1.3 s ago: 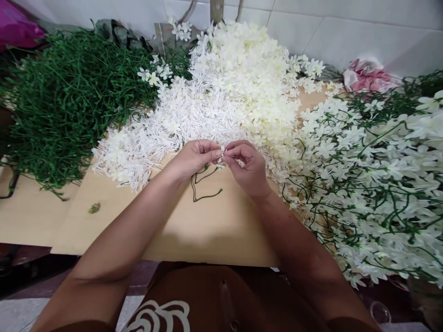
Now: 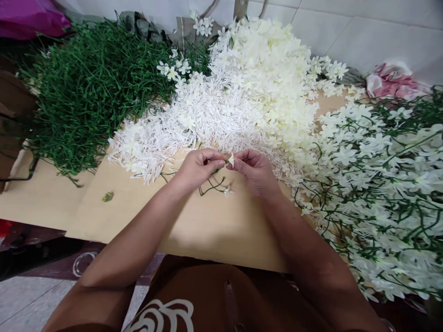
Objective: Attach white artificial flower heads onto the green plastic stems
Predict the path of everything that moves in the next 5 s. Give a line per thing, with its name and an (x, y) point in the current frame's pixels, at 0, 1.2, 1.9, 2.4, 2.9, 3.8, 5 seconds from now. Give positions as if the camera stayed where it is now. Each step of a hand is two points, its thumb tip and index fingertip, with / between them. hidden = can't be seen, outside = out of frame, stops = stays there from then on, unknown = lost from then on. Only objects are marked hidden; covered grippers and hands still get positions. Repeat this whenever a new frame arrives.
green plastic stem with white flower: (215, 181) (208, 191) (213, 186) stops
white artificial flower head: (231, 160) (223, 169) (227, 166) (228, 166) (225, 165) (228, 173) (232, 168)
left hand: (226, 163)/(228, 164) (222, 170)/(219, 174) (229, 160)/(220, 171) (227, 161)/(219, 171) (230, 160)/(219, 172) (228, 165)/(220, 176) (230, 164)/(226, 178)
right hand: (232, 160)/(234, 161) (224, 170)/(229, 171) (223, 166)/(230, 166) (225, 167)/(231, 167) (222, 168)/(229, 166) (224, 177)/(233, 174) (229, 170)/(236, 170)

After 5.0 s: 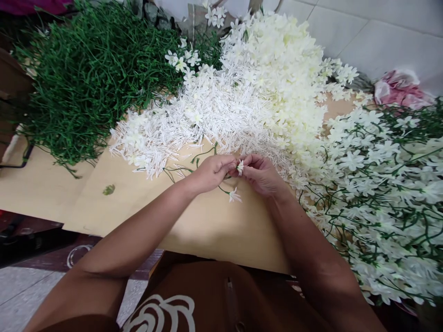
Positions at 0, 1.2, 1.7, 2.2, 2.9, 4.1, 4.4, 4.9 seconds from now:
green plastic stem with white flower: (222, 185) (438, 154) hidden hidden hidden hidden hidden hidden
white artificial flower head: hidden hidden hidden hidden (208, 126) (220, 143) stops
left hand: (239, 163)/(232, 176) (220, 147)/(225, 153) (211, 145)/(217, 148) (196, 131)/(201, 127) (211, 114)/(201, 115) (220, 142)/(219, 146) (217, 147)/(219, 149) (221, 144)/(219, 150)
right hand: (238, 169)/(244, 169) (412, 144)/(427, 147) (244, 135)/(239, 128) (261, 118)/(262, 116) (234, 130)/(240, 133) (224, 139)/(228, 143) (225, 142)/(225, 145) (222, 144)/(221, 150)

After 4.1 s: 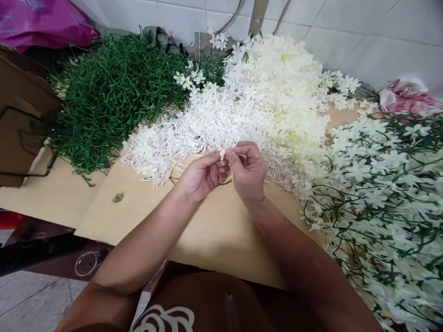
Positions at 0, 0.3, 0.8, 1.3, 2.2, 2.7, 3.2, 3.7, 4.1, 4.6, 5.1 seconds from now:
green forked plastic stem: (224, 184) (224, 184) (224, 184) (224, 184) (224, 184) (224, 184) (208, 191) (218, 200) (214, 215) (214, 213) (210, 207)
white artificial flower head: (222, 154) (219, 157) (221, 154) (220, 158) (229, 160) (218, 204) (227, 191) (237, 169) (233, 170) (232, 173) (235, 176)
left hand: (222, 153)/(221, 157) (219, 157)/(221, 159) (223, 155)/(221, 161) (223, 158)/(217, 161) (196, 167)/(204, 164) (210, 157)/(215, 159) (211, 170)/(215, 173) (229, 170)/(224, 179) (231, 167)/(219, 179) (236, 171)/(221, 182) (237, 174)/(221, 187)
right hand: (225, 150)/(229, 154) (227, 153)/(227, 156) (223, 156)/(223, 161) (219, 157)/(223, 162) (224, 155)/(233, 156) (216, 202)/(220, 206) (223, 193)/(230, 193) (239, 170)/(242, 168) (234, 172)/(239, 173) (230, 175)/(237, 174) (229, 180)/(235, 177)

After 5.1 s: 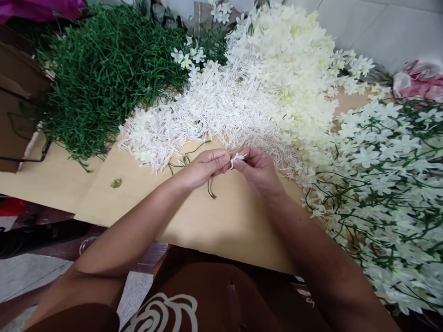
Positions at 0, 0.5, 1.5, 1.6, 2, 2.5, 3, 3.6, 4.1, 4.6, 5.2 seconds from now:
green forked plastic stem: (210, 182) (208, 179) (203, 180) (203, 180) (204, 180) (205, 180) (205, 182) (234, 148) (230, 170) (234, 174) (231, 174)
white artificial flower head: (236, 160) (235, 162) (236, 163) (236, 163) (237, 164) (237, 165) (235, 165) (270, 146) (243, 199) (254, 190) (251, 193)
left hand: (239, 156)/(222, 172) (245, 159)/(228, 171) (239, 157)/(227, 172) (240, 157)/(224, 172) (239, 158)/(223, 174) (239, 157)/(222, 173) (237, 158)/(222, 173) (233, 148)/(230, 156) (237, 158)/(236, 154) (239, 169)/(239, 161) (232, 158)/(236, 162)
right hand: (230, 163)/(236, 161) (228, 167)/(238, 163) (233, 165)/(239, 166) (232, 166)/(239, 165) (231, 168)/(234, 164) (231, 166)/(239, 167) (227, 169)/(237, 168) (264, 144)/(272, 148) (252, 196)/(247, 202) (267, 145)/(255, 147) (283, 111)/(282, 113)

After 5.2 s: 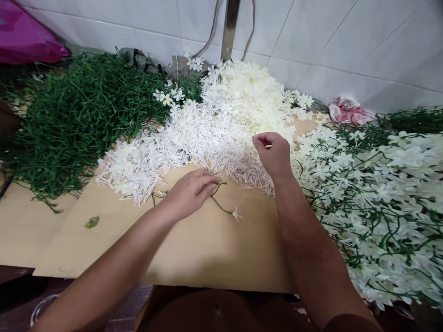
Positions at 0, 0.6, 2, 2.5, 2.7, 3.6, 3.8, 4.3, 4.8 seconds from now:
green forked plastic stem: (216, 198) (219, 194) (219, 194) (219, 194) (223, 196) (204, 192) (200, 194) (195, 196) (200, 196)
white artificial flower head: (237, 214) (243, 205) (243, 205) (243, 205) (238, 200) (218, 203) (211, 206) (207, 209) (214, 207)
white artificial flower head: hidden (216, 123) (227, 155) (234, 160) (237, 159) (222, 165) (220, 167) (216, 172) (216, 172)
left hand: (215, 183)/(219, 186) (214, 130)/(216, 130) (220, 156)/(228, 149) (222, 166)/(222, 167) (222, 177)/(222, 176) (217, 169)/(216, 169) (218, 169)/(215, 170) (214, 172)/(212, 176) (213, 172)/(212, 174)
right hand: (254, 139)/(253, 140) (255, 143)/(254, 141) (231, 156)/(229, 159) (233, 152)/(241, 153) (237, 157)/(242, 156) (219, 167)/(225, 166) (217, 167)/(224, 167) (217, 172)/(220, 172) (218, 172)/(221, 173)

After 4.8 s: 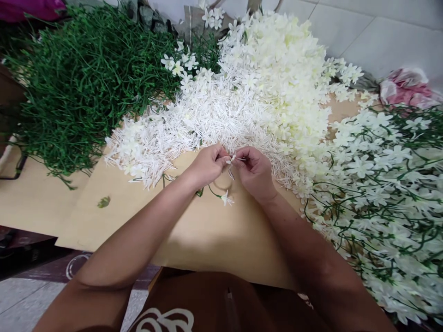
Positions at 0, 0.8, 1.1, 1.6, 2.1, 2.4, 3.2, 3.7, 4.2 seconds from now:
green forked plastic stem: (211, 185) (219, 183) (220, 183) (217, 183) (218, 184) (222, 184) (224, 186) hidden hidden
white artificial flower head: (226, 198) (234, 190) (236, 190) (232, 194) (231, 194) (234, 193) (236, 193) hidden hidden
left hand: (227, 159)/(226, 162) (231, 155)/(223, 168) (229, 158)/(223, 169) (242, 150)/(229, 168) (241, 155)/(227, 168) (245, 156)/(228, 170) (240, 159)/(228, 171) (229, 145)/(233, 149) (210, 150)/(211, 151)
right hand: (234, 160)/(236, 161) (232, 161)/(235, 161) (230, 162)/(235, 162) (233, 160)/(239, 154) (233, 162)/(239, 159) (235, 163)/(241, 162) (230, 164)/(241, 164) outside (226, 164)/(222, 159)

